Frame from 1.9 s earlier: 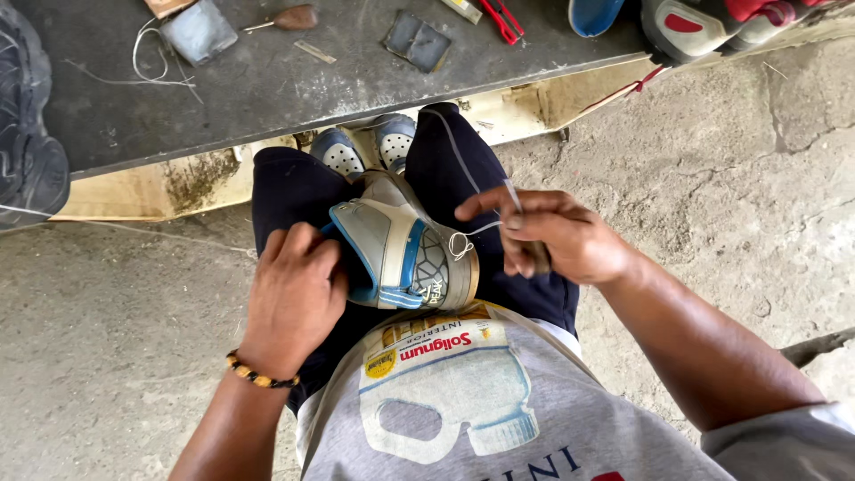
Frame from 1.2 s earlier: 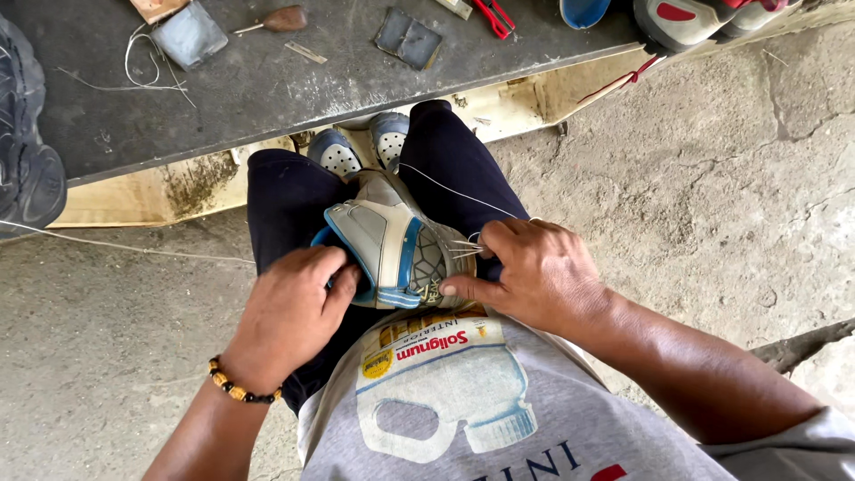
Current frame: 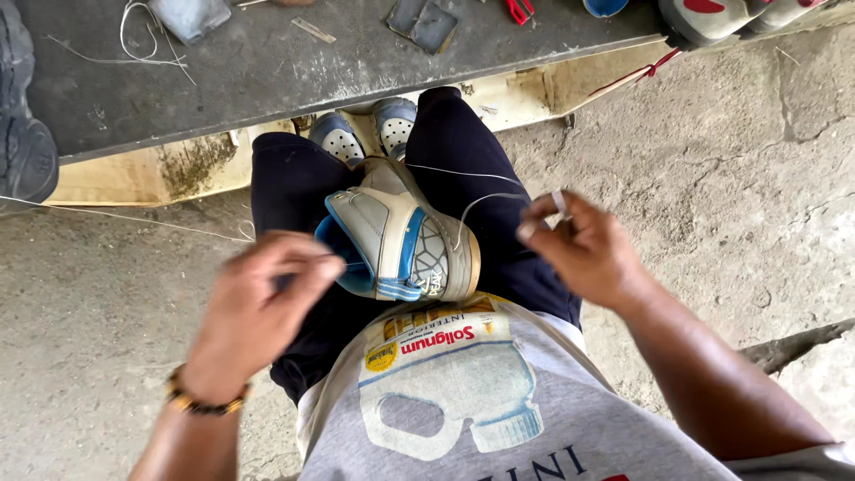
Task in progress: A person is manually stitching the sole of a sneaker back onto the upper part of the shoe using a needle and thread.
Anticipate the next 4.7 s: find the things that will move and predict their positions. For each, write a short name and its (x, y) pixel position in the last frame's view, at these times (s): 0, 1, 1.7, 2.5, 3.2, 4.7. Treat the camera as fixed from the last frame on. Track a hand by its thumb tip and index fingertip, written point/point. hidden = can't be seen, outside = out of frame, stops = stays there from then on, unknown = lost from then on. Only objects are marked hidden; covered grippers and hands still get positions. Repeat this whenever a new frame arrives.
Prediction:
gray and blue sneaker: (397, 243) (400, 222) (401, 224) (424, 240) (419, 231) (414, 236)
stitching awl with dark handle: (565, 224) (499, 264) (492, 265) (543, 205) (533, 256) (522, 252)
left hand: (334, 269)/(332, 263) (390, 320)/(391, 303) (394, 322)/(402, 298) (453, 317)/(427, 299) (448, 289)/(463, 263) (431, 300)/(460, 255)
right hand: (527, 231)/(530, 229) (445, 309)/(450, 210) (473, 276)/(452, 205) (515, 210)/(513, 200) (535, 261)/(508, 238) (529, 261)/(499, 252)

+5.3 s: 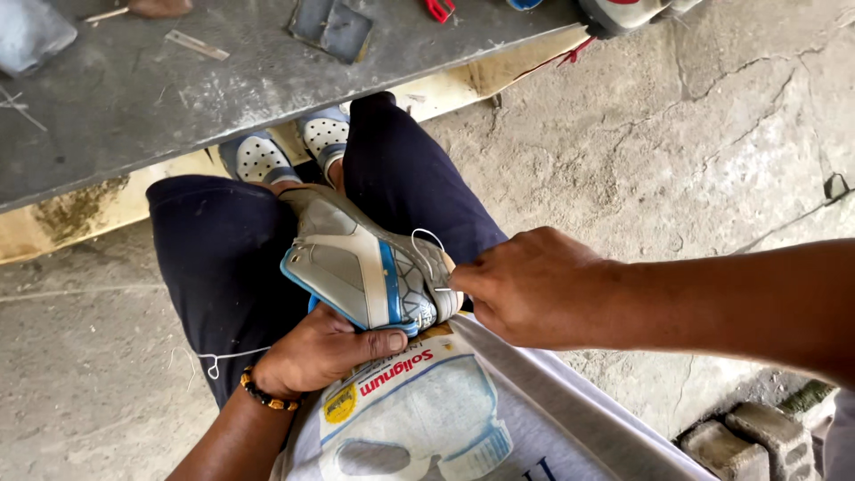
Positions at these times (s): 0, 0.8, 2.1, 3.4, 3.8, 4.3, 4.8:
gray and blue sneaker: (363, 267) (358, 268) (359, 268) (359, 265) (365, 258) (351, 254) (348, 277)
stitching awl with dark handle: (454, 287) (446, 291) (444, 270) (442, 272) (498, 225) (500, 230) (481, 257)
white stitching thread: (425, 238) (425, 238) (410, 223) (409, 221) (439, 225) (436, 224) (422, 248)
left hand: (407, 333)/(424, 309) (401, 341)/(416, 299) (336, 285)/(340, 283) (318, 282)/(316, 280) (312, 287)/(306, 286) (304, 292)/(293, 295) (230, 305)/(193, 285)
right hand: (474, 299)/(475, 296) (457, 297)/(458, 286) (444, 285)/(440, 261) (443, 286)/(441, 262) (450, 266)/(517, 223) (458, 268)/(476, 248) (469, 264)/(459, 252)

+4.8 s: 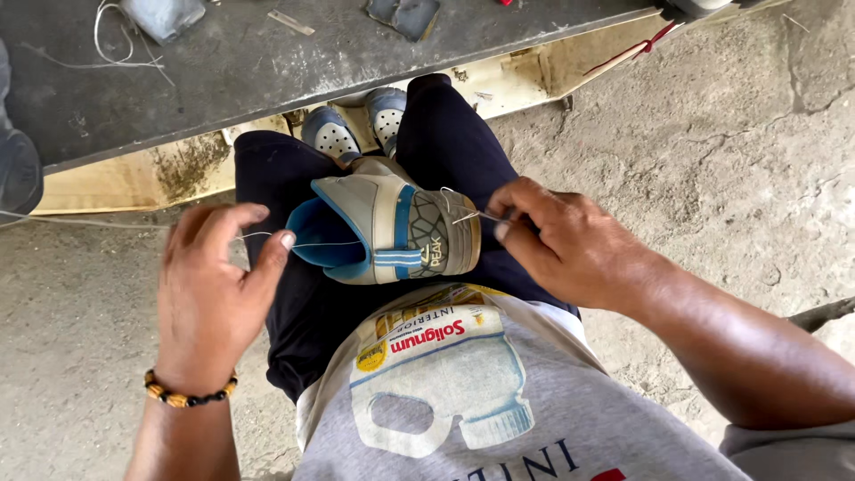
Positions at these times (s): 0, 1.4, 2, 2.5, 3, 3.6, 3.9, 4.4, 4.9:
gray and blue sneaker: (387, 227) (390, 227) (408, 307) (408, 307) (408, 307) (408, 307) (391, 238) (386, 230) (385, 230)
stitching awl with dark handle: (514, 223) (506, 218) (520, 252) (698, 328) (510, 222) (590, 194) (543, 219) (573, 247) (480, 231)
white stitching thread: (461, 214) (468, 217) (460, 228) (526, 257) (444, 187) (493, 216) (471, 183) (475, 234) (458, 224)
left hand: (286, 239)/(260, 218) (347, 258)/(353, 249) (408, 247)/(418, 218) (508, 270)/(506, 250) (481, 207)/(489, 167) (329, 238)/(329, 221) (330, 251)/(326, 241) (320, 277)/(326, 256) (338, 254)/(306, 259)
right hand: (501, 228)/(494, 217) (510, 217)/(504, 215) (516, 258)/(500, 267) (701, 337)/(638, 307) (465, 244)/(453, 182) (555, 208)/(550, 207) (525, 232)/(508, 191) (564, 228)/(548, 264) (434, 255)/(479, 233)

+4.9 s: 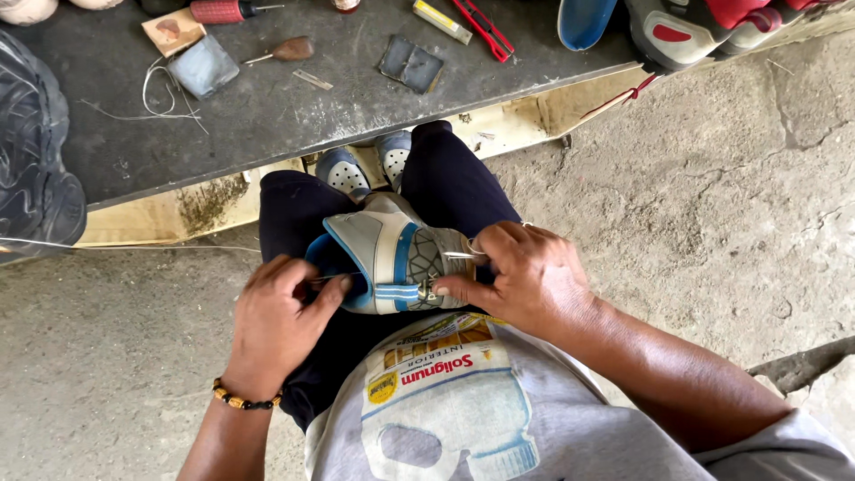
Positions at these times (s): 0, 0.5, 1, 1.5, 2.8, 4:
gray and blue sneaker: (393, 259) (393, 238) (403, 242) (407, 243) (411, 249) (401, 244)
stitching awl with dark handle: (481, 261) (492, 221) (529, 259) (516, 263) (503, 262) hidden
white stitching thread: (461, 254) (338, 255) (483, 214) stops
left hand: (349, 283)/(318, 287) (309, 275)/(299, 267) (418, 280)/(414, 267) (430, 297)/(443, 260) (429, 299)/(451, 266) (438, 304)/(455, 269)
right hand: (438, 282)/(481, 262) (453, 247)/(481, 212) (513, 272)/(495, 236) (518, 272)/(492, 248) (523, 268)/(483, 259) (477, 288)/(466, 272)

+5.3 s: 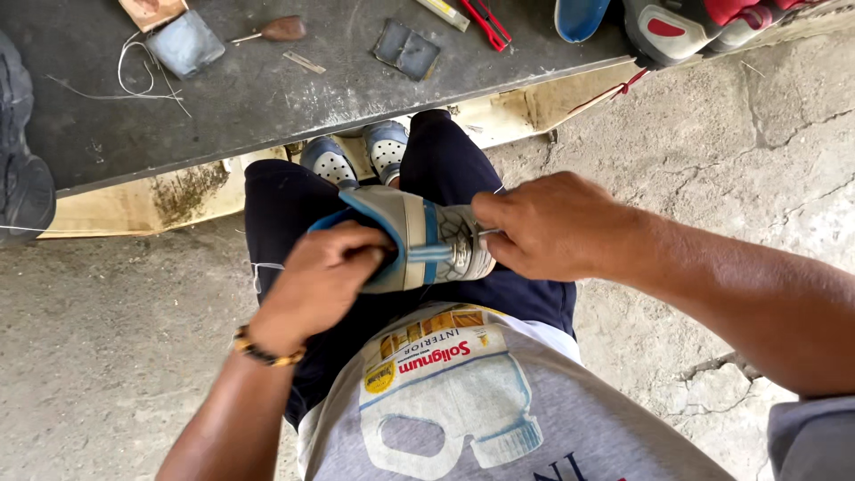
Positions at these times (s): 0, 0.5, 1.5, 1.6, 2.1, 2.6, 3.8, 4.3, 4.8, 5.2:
gray and blue sneaker: (412, 240) (411, 248) (400, 237) (396, 238) (393, 245) (393, 245) (393, 245) (397, 239) (391, 238) (387, 236)
stitching awl with dark handle: (492, 232) (489, 247) (505, 232) (492, 227) (501, 214) (500, 222) (706, 319) (506, 238) (500, 234) (497, 234)
white stitching thread: (497, 191) (494, 195) (474, 204) (472, 203) (472, 209) (476, 216) (638, 249) (357, 228) (398, 201) (381, 236)
left hand: (381, 254)/(393, 248) (404, 247)/(418, 251) (341, 249)/(334, 263) (281, 247)/(267, 263) (292, 249)/(273, 230) (302, 251)/(285, 233) (561, 205)/(575, 197) (358, 214)/(342, 185) (330, 264)/(311, 274) (336, 288)/(333, 262)
right hand: (493, 244)/(489, 227) (488, 265)/(491, 243) (463, 255)/(499, 239) (466, 248)/(491, 245) (513, 211)/(503, 211) (516, 217)/(501, 219) (651, 333)/(620, 306) (480, 244)/(476, 226) (451, 253)/(495, 244) (448, 253)/(490, 243)

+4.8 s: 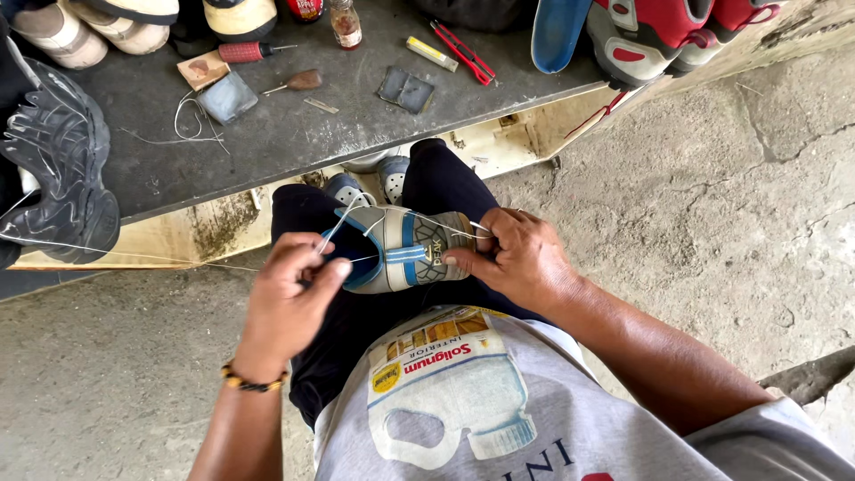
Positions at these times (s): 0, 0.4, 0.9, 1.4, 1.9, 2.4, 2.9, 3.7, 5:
gray and blue sneaker: (397, 249) (394, 248) (391, 248) (396, 235) (395, 240) (407, 239) (413, 245) (413, 239) (418, 244)
stitching awl with dark handle: (489, 235) (488, 237) (483, 240) (493, 208) (571, 195) (562, 197) (512, 248) (485, 230) (486, 250)
white stitching thread: (401, 214) (385, 245) (378, 254) (360, 230) (456, 214) (448, 183) stops
left hand: (341, 267)/(325, 277) (346, 287)/(344, 265) (313, 256)/(292, 282) (248, 255)/(253, 240) (406, 290)/(372, 261) (430, 256)/(427, 266) (427, 270)/(437, 245) (433, 261)/(444, 237) (434, 263)/(457, 238)
right hand: (446, 254)/(485, 245) (444, 255)/(482, 246) (445, 254)/(489, 254) (458, 231)/(481, 198) (522, 205)/(512, 192) (551, 202)/(541, 186) (510, 253)/(486, 229) (510, 236)/(484, 226) (505, 259)/(500, 254)

